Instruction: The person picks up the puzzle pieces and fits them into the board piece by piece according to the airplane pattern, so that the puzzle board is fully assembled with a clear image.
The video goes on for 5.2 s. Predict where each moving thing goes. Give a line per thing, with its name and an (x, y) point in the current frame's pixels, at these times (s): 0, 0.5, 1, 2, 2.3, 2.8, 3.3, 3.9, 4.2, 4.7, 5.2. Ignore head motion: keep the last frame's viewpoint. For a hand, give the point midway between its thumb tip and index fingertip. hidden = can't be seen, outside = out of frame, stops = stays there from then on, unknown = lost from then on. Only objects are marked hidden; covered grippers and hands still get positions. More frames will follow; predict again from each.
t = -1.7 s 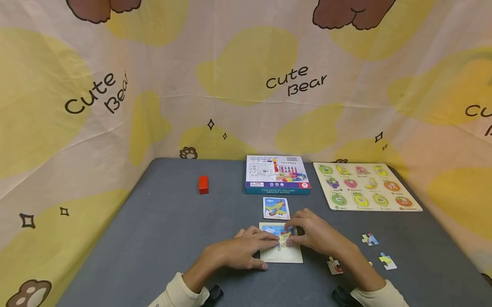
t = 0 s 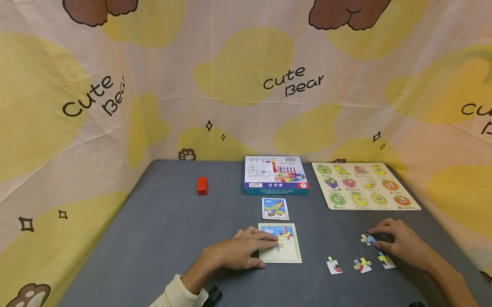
blue and yellow puzzle piece: (368, 240) (368, 238) (358, 237) (299, 238) (290, 241) stops
right hand: (368, 241) (370, 241) (359, 242) (299, 242) (291, 243) (287, 243) (284, 244) (286, 240) (286, 239) stops

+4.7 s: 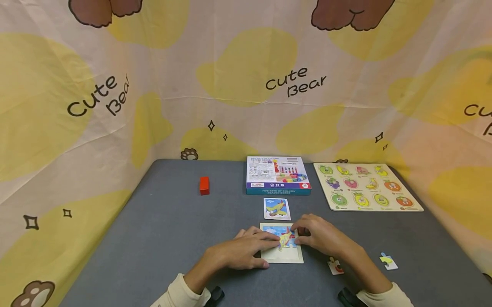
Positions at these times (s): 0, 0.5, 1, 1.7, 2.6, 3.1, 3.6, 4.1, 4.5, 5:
white and red corner puzzle piece: (335, 267) (335, 267) (335, 267) (335, 266) (319, 258) (290, 255) (276, 253) (269, 252) stops
right hand: (290, 237) (291, 238) (315, 256) (333, 271) (318, 263) (290, 258) (276, 255) (270, 255) stops

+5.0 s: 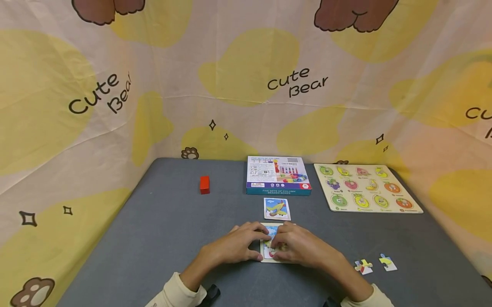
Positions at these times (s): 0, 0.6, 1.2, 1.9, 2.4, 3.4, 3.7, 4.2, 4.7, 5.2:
right hand: (270, 254) (268, 257) (267, 255) (269, 252) (266, 253) (282, 251) (305, 252) (341, 257) (360, 268) (364, 270)

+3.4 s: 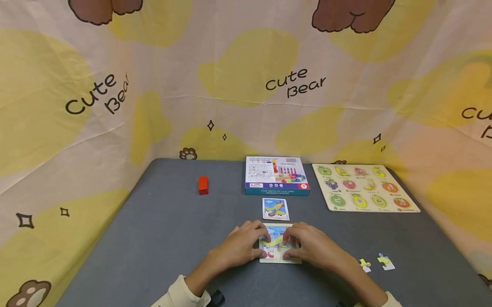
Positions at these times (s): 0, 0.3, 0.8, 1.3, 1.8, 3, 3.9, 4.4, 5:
yellow, red and white puzzle piece: (364, 265) (364, 265) (364, 265) (362, 266) (362, 267) (359, 265) (302, 251) (286, 249) (280, 251)
right hand: (281, 251) (304, 252) (340, 256) (358, 268) (362, 269) (361, 271) (302, 254) (286, 253) (281, 254)

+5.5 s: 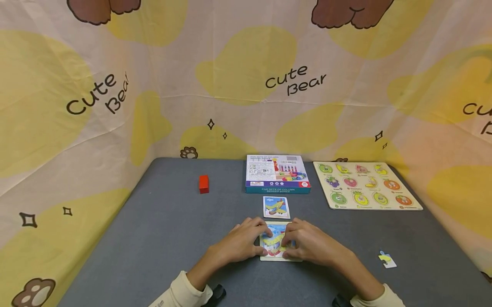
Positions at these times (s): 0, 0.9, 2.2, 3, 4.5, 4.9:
yellow, blue and white corner puzzle piece: (387, 260) (387, 260) hidden (386, 258) (368, 254) (335, 246)
right hand: (280, 253) (278, 249) (339, 244) (382, 257) (369, 260) (334, 252)

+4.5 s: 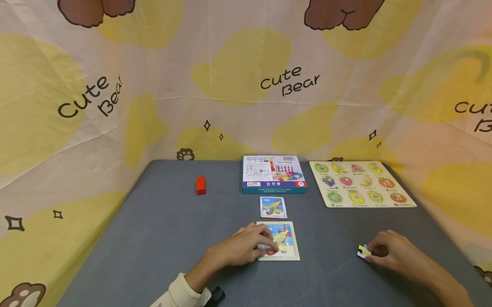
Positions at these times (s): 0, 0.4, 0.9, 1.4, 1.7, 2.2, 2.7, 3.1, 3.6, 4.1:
yellow, blue and white corner puzzle piece: (364, 252) (332, 245) (304, 244) (290, 248) stops
right hand: (365, 258) (331, 250) (303, 248) (291, 252) (289, 253) (284, 252) (283, 253) (283, 252) (284, 254) (288, 246)

